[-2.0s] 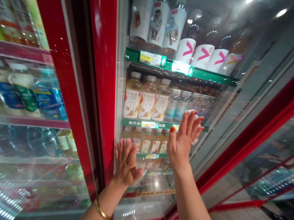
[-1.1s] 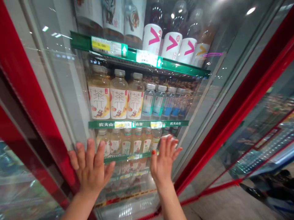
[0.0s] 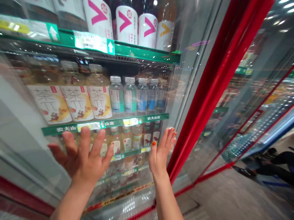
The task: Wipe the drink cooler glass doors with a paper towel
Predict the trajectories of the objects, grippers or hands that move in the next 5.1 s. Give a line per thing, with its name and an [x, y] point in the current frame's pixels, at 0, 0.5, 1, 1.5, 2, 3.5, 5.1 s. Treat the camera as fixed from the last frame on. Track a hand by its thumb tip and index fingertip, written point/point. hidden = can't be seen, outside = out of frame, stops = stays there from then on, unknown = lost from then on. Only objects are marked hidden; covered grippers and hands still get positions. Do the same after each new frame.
white paper towel: [171, 138] [171, 141] [163, 143] [126, 139] [110, 125] hidden [155, 122]
right hand: [152, 144]/[164, 132] [151, 148]/[163, 136] [145, 150]/[155, 137] [98, 154]/[95, 135] [82, 147]/[70, 126] unknown

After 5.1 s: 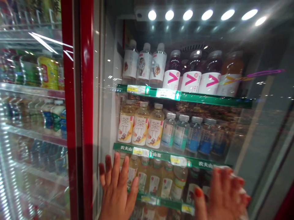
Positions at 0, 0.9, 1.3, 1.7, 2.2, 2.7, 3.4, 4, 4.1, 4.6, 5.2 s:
white paper towel: [225, 177] [225, 187] [152, 184] [143, 177] [146, 184] [194, 198] [217, 192] [215, 186] [225, 197] [243, 200] [263, 187]
left hand: [133, 174]/[128, 159] [126, 183]/[112, 165] [108, 208]/[94, 173] [94, 219]/[88, 178] [104, 213]/[97, 175] [125, 186]/[114, 166] [143, 179]/[137, 163] [183, 178]/[194, 161] [187, 176]/[198, 159] [184, 174]/[196, 160] [191, 177]/[203, 161]
right hand: [185, 189]/[199, 174] [185, 177]/[203, 162] [120, 196]/[118, 172] [117, 188]/[113, 166] [124, 194]/[119, 175] [172, 195]/[175, 180] [185, 189]/[197, 174] [190, 190]/[200, 173] [197, 199]/[208, 183] [206, 197]/[225, 185] [211, 180]/[244, 169]

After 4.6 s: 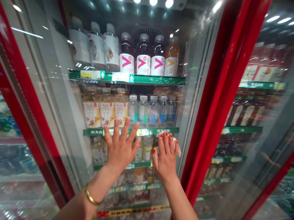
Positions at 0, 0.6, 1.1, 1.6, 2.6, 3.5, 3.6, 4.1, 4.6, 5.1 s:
white paper towel: [171, 142] [179, 131] [180, 131] [177, 124] [127, 118] [97, 116] [95, 129] [140, 133] [165, 143] [173, 149]
left hand: [138, 137]/[139, 124] [143, 138]/[143, 124] [143, 138]/[143, 124] [126, 141]/[123, 126] [96, 145]/[78, 131] [87, 154]/[68, 138] [83, 153]/[63, 137] [105, 144]/[91, 129] [137, 132]/[135, 117] [125, 138]/[124, 126]
right hand: [155, 148]/[160, 136] [157, 137]/[168, 123] [161, 138]/[171, 124] [154, 134]/[164, 119] [111, 136]/[109, 118] [87, 134]/[78, 115] [80, 143]/[67, 128] [125, 142]/[131, 126] [146, 148]/[156, 133] [154, 154]/[161, 140]

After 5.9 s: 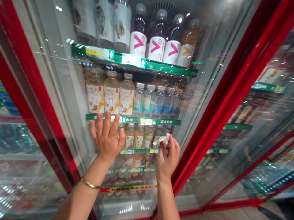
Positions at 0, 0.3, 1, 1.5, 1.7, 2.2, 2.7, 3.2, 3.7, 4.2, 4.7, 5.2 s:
white paper towel: [163, 141] [164, 145] [167, 109] [176, 101] [150, 118] [168, 128] [159, 129] [174, 132] [177, 127] [174, 122] [144, 113] [103, 102]
left hand: [121, 129]/[117, 116] [122, 129]/[117, 117] [121, 130]/[117, 116] [108, 125]/[102, 111] [108, 125]/[102, 112] [108, 125]/[102, 112] [108, 125]/[102, 112] [108, 125]/[102, 112] [108, 126]/[102, 112] [109, 125]/[103, 112] [102, 129]/[97, 115] [81, 144]/[65, 129]
right hand: [163, 144]/[171, 135] [173, 138]/[175, 133] [160, 119]/[169, 104] [151, 117]/[171, 103] [140, 131]/[150, 118] [151, 136]/[167, 127] [143, 137]/[156, 126] [155, 137]/[173, 129] [155, 133]/[173, 124] [149, 133]/[165, 122] [125, 132]/[131, 116] [94, 127]/[90, 107]

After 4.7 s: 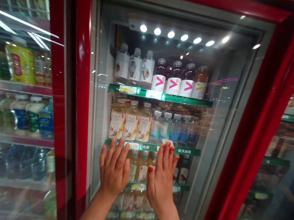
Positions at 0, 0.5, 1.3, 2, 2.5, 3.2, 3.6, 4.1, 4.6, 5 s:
white paper towel: [167, 145] [129, 132] [146, 148] [178, 142] [192, 158] [210, 165] [196, 171] [203, 173] [200, 168] [182, 162]
left hand: [124, 161]/[126, 147] [102, 178]/[93, 160] [102, 185]/[90, 167] [118, 166]/[113, 157] [160, 159]/[166, 146] [159, 162]/[164, 150] [149, 167]/[156, 154] [135, 163]/[136, 151] stops
right hand: [147, 166]/[156, 148] [118, 158]/[119, 139] [137, 163]/[136, 146] [164, 159]/[175, 146] [178, 172]/[190, 161] [190, 175]/[207, 165] [181, 179]/[194, 167] [180, 179]/[199, 170] [179, 176]/[196, 165] [169, 174]/[182, 159]

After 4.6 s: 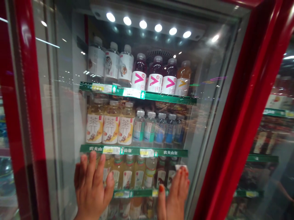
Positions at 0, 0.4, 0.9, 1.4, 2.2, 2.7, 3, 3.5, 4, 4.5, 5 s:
white paper towel: [181, 170] [160, 164] [177, 169] [190, 166] [159, 167] [166, 150] [165, 159] [132, 150] [112, 142] [116, 144] [170, 157]
left hand: [110, 169]/[104, 157] [110, 169]/[103, 157] [111, 169]/[103, 157] [112, 169]/[104, 157] [111, 169]/[104, 158] [112, 170]/[104, 158] [108, 172]/[102, 158] [83, 186]/[72, 168] [76, 206]/[59, 183] [75, 208]/[61, 184] [95, 180]/[85, 169]
right hand: [160, 180]/[176, 167] [148, 179]/[158, 162] [159, 178]/[173, 164] [166, 173]/[183, 161] [147, 181]/[156, 167] [148, 173]/[159, 154] [147, 174]/[154, 157] [114, 174]/[115, 155] [100, 168]/[96, 149] [99, 169]/[99, 151] [148, 168]/[162, 156]

